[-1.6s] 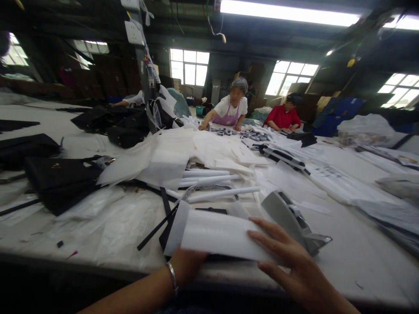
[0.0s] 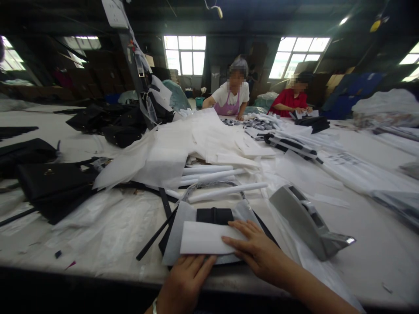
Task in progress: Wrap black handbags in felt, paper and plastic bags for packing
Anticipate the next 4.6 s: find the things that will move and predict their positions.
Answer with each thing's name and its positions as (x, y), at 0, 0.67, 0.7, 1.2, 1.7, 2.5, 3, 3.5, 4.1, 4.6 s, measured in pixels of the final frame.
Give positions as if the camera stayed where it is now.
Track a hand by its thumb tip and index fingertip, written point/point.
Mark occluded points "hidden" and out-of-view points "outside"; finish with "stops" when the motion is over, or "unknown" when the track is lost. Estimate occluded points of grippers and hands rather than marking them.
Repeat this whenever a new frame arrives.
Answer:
white rectangular foam pad: (212, 238) (215, 240) (216, 239) (219, 238) (220, 239) (222, 236) (229, 236) (221, 236) (218, 234) (218, 239)
white foam tube: (226, 191) (226, 191) (226, 191) (226, 191) (226, 191) (230, 294) (235, 256) (250, 255) (243, 253) (258, 262)
left hand: (202, 270)/(217, 259) (221, 262)/(229, 240) (221, 261)/(229, 240) (214, 256)/(228, 238) (205, 252)/(228, 238) (204, 249)/(227, 236) (219, 265)/(230, 235) (211, 250)/(231, 239) (207, 251)/(228, 235) (208, 252)/(232, 247)
right hand: (238, 251)/(223, 239) (251, 256)/(241, 234) (254, 257)/(245, 236) (264, 274)/(257, 268) (270, 221)/(265, 227) (291, 276)/(277, 258) (244, 262)/(232, 253) (262, 278)/(254, 271) (245, 273)/(245, 266) (249, 246)/(233, 242)

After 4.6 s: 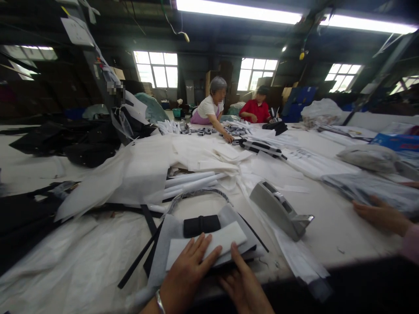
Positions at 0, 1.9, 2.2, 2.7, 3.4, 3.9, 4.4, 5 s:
black handbag wrapped in felt: (203, 235) hidden (203, 233) (199, 230) (197, 232) (195, 230) (194, 225) (191, 230)
white rectangular foam pad: (207, 244) hidden (196, 241) (196, 225) (191, 230) (189, 228) (192, 222) (187, 226)
white foam tube: (245, 256) hidden (229, 250) (217, 232) (213, 228) (211, 225) stops
thin white wrapping strip: hidden (293, 247) (277, 236) (271, 240) (230, 263) (225, 258) hidden hidden
grey tape dispenser: (279, 210) (279, 210) (279, 210) (279, 210) (279, 210) (279, 210) (271, 209) (269, 204)
right hand: (235, 243)/(221, 244) (290, 245)/(285, 244) (277, 240)/(269, 239) (275, 242)/(267, 245) (218, 288)/(212, 296) (235, 253)/(228, 243) (267, 212)/(270, 190) (258, 197)/(266, 178)

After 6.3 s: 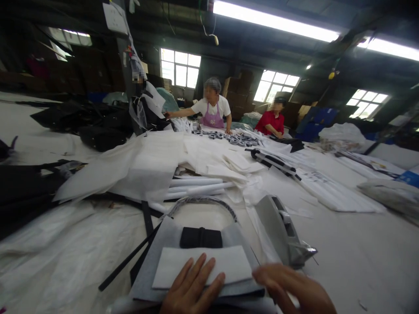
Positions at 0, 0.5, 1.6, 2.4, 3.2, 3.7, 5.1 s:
white rectangular foam pad: (202, 266) (197, 257) (199, 261) (199, 260) (194, 260) (198, 262) (200, 261)
white foam tube: (193, 307) (150, 292) (155, 297) (154, 296) (150, 295) (149, 297) (159, 298)
thin white wrapping strip: hidden hidden (220, 207) (220, 206) (227, 242) (230, 255) outside
left hand: (209, 291)/(224, 278) (203, 275)/(218, 263) (216, 283)/(228, 267) (217, 282)/(227, 267) (212, 284)/(228, 266) (216, 290)/(225, 267) (218, 287)/(232, 270)
right hand: (254, 261)/(244, 259) (230, 282)/(216, 263) (217, 213)/(214, 208) (213, 202)/(213, 201) (235, 271)/(225, 270) (243, 300)/(227, 290) outside

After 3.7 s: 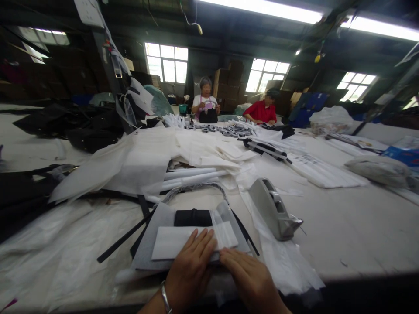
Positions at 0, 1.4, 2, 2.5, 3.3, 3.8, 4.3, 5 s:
white foam tube: (151, 274) (160, 273) (152, 272) (154, 270) (160, 273) (151, 272) (152, 269) (152, 267)
thin white wrapping strip: (222, 230) (229, 298) (223, 215) (224, 229) (233, 302) (224, 240) (221, 233) (220, 227)
left hand: (212, 262)/(219, 242) (214, 259)/(226, 244) (217, 254)/(224, 245) (215, 255)/(225, 244) (214, 258)/(226, 247) (216, 257)/(224, 249) (216, 255)/(223, 249) (216, 253)/(219, 256)
right hand: (234, 264)/(220, 258) (247, 311)/(235, 298) (218, 223)/(213, 222) (245, 269)/(236, 253) outside/(238, 306) (234, 246)/(225, 248) (235, 248)/(224, 240) (230, 241)/(220, 237)

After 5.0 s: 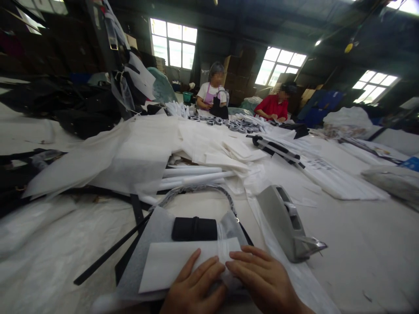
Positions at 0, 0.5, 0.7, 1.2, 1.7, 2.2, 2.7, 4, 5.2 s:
white foam tube: (137, 301) (136, 301) (136, 303) (137, 305) (247, 293) (246, 292) (245, 293) (131, 303) (125, 299)
thin white wrapping strip: (227, 249) (229, 250) (228, 251) (228, 252) (233, 253) (231, 253) (231, 255) (230, 260) (227, 250)
left hand: (222, 287)/(224, 286) (219, 288)/(228, 279) (219, 289)/(230, 280) (215, 290)/(230, 279) (218, 293)/(233, 280) (210, 291)/(232, 278) (211, 290)/(232, 276) (223, 297)/(229, 278) (224, 291)/(229, 277)
right hand: (240, 271)/(228, 266) (228, 258)/(223, 246) (227, 257)/(219, 240) (224, 248)/(217, 224) (323, 232)/(315, 229) (351, 241)/(330, 237) (323, 258)/(313, 257) (223, 252)/(227, 246) outside

